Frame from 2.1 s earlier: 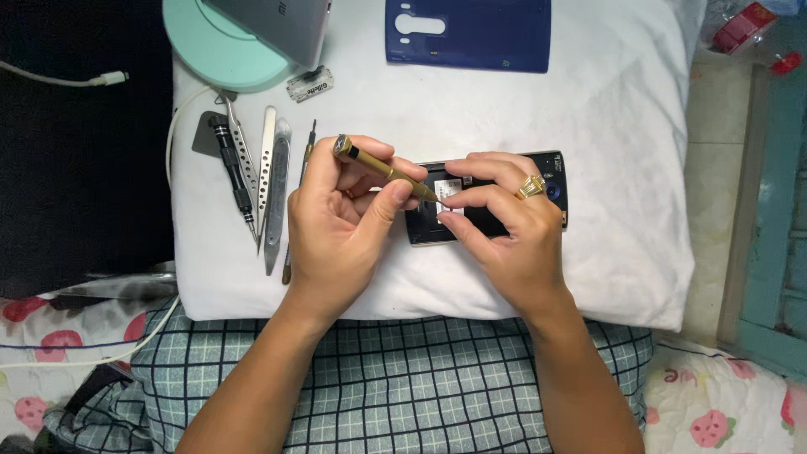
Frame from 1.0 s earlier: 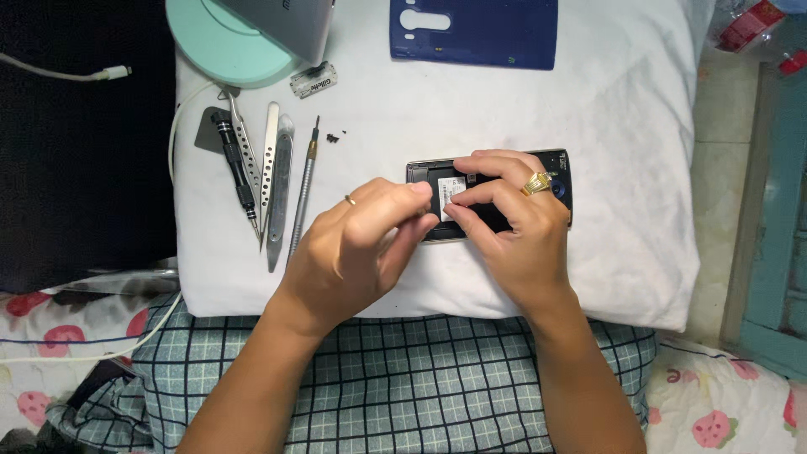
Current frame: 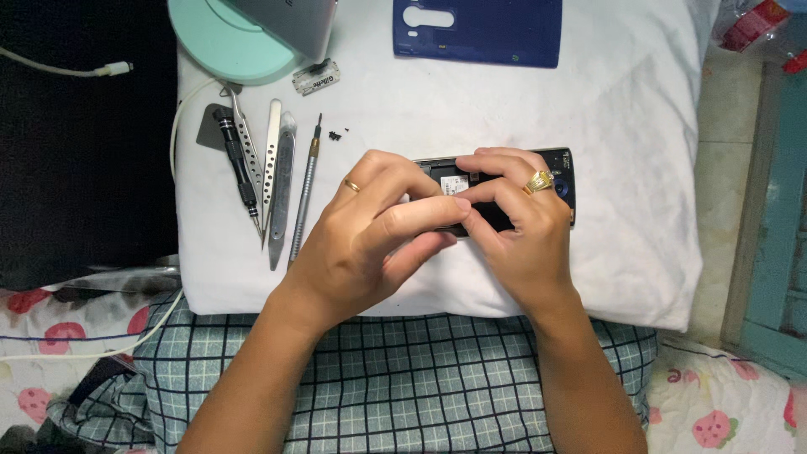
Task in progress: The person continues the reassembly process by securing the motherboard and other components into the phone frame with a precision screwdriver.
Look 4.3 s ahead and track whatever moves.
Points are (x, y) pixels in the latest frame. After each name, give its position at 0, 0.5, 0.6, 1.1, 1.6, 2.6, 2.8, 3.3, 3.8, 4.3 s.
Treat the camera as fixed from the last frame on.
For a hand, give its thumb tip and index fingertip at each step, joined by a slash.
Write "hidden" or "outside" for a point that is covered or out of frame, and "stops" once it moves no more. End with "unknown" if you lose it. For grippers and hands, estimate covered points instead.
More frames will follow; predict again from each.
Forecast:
left hand: (454, 228)/(456, 203) (451, 231)/(469, 209) (450, 220)/(466, 202) (453, 220)/(469, 206) (453, 228)/(470, 204) (440, 214)/(426, 196) (442, 219)/(424, 204) (440, 213)/(429, 199) (440, 213)/(431, 206) (429, 218)/(428, 202)
right hand: (457, 192)/(463, 203) (460, 193)/(464, 205) (459, 190)/(465, 206) (467, 190)/(462, 205) (462, 194)/(472, 210) (445, 201)/(461, 212) (444, 205)/(460, 212) (435, 208)/(457, 215) (437, 208)/(460, 214) (417, 231)/(434, 173)

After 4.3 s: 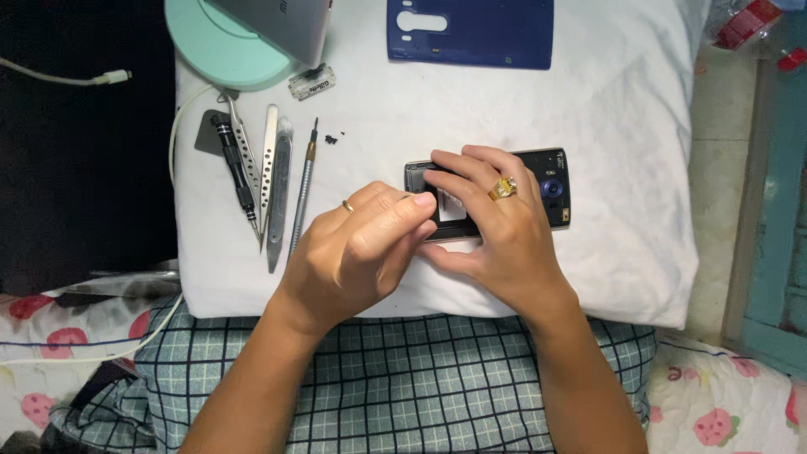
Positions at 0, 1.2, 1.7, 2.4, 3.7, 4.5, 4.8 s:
left hand: (424, 220)/(422, 204) (437, 219)/(460, 219) (440, 217)/(460, 207) (425, 215)/(457, 205) (408, 182)/(388, 165) (416, 187)/(398, 168) (409, 191)/(371, 137)
right hand: (414, 233)/(429, 176) (425, 228)/(434, 177) (430, 224)/(434, 179) (417, 225)/(436, 179) (439, 207)/(448, 189) (444, 201)/(454, 203) (478, 238)/(491, 151)

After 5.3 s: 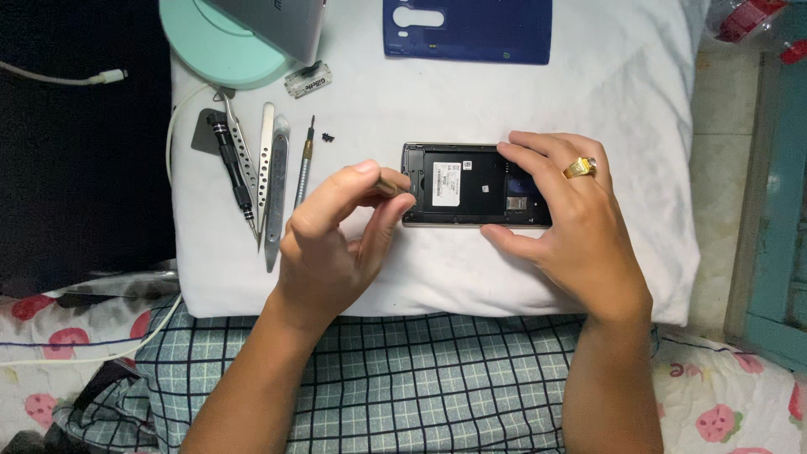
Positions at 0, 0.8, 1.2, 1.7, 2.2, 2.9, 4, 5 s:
gold precision screwdriver: (386, 185) (354, 174) (369, 169) (377, 163) (378, 163) (393, 165) (389, 158) (397, 160)
black smartphone without back cover: (483, 185) (477, 195) (446, 215) stops
left hand: (402, 200)/(364, 173) (373, 187)/(315, 163) (381, 181)/(346, 164) (388, 173)/(359, 151) (392, 172)/(366, 150) (407, 167)/(390, 139) (404, 165)/(381, 135) (395, 167)/(397, 136)
right hand: (487, 225)/(502, 146) (482, 241)/(501, 162) (457, 255)/(465, 191) stops

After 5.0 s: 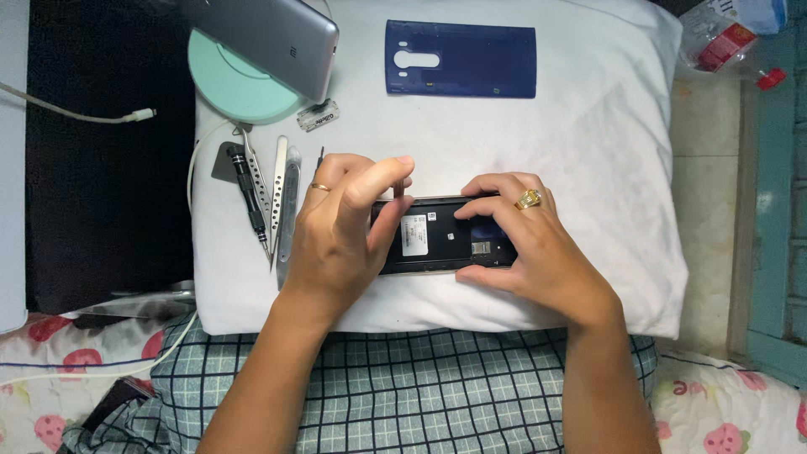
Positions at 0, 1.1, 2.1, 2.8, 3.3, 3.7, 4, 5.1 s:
gold precision screwdriver: (398, 187) (289, 144) (288, 153) (303, 164) (280, 147) (282, 145) (287, 153) (386, 192)
black smartphone without back cover: (446, 233) (497, 202) (480, 200) stops
tiny black screw: hidden hidden hidden hidden hidden (331, 167) (361, 172) (443, 226)
left hand: (397, 192)/(399, 166) (302, 156)/(285, 134) (313, 155)/(279, 142) (332, 165)/(295, 152) (297, 151)/(275, 140) (298, 150)/(278, 139) (311, 155)/(281, 142) (404, 201)/(381, 180)
right hand: (457, 276)/(461, 218) (519, 209)/(524, 172) (501, 222)/(512, 187) (508, 213)/(515, 226) (737, 158)/(722, 182) (738, 168)/(740, 174) (647, 172)/(667, 147) (443, 220)/(450, 226)

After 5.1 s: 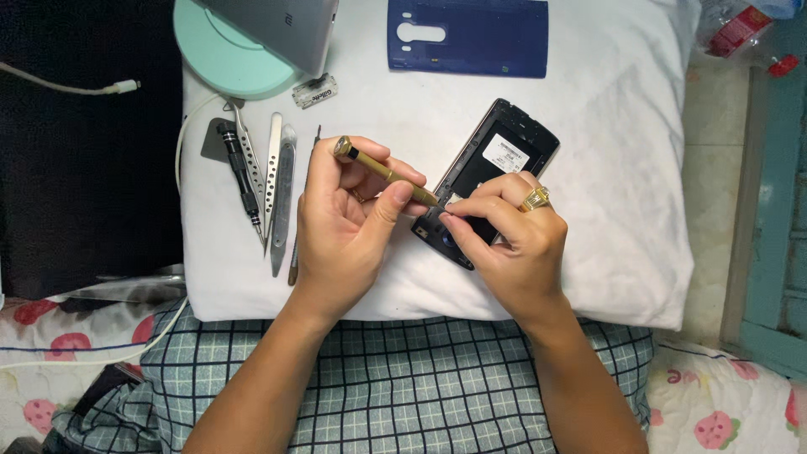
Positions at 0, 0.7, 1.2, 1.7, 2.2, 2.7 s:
gold precision screwdriver: (387, 173) (370, 167) (373, 161) (418, 174) (424, 170) hidden
black smartphone without back cover: (487, 183) (479, 184) (470, 194) (450, 210) stops
tiny black screw: (446, 211) (425, 200) hidden hidden hidden hidden
left hand: (407, 183)/(382, 161) (394, 176)/(369, 149) (396, 176)/(344, 115) (425, 187)/(406, 164) (427, 179)/(413, 157) (430, 174)/(445, 153)
right hand: (446, 205)/(453, 211) (481, 241)/(472, 165) (465, 267)/(480, 138) (446, 264)/(470, 163) stops

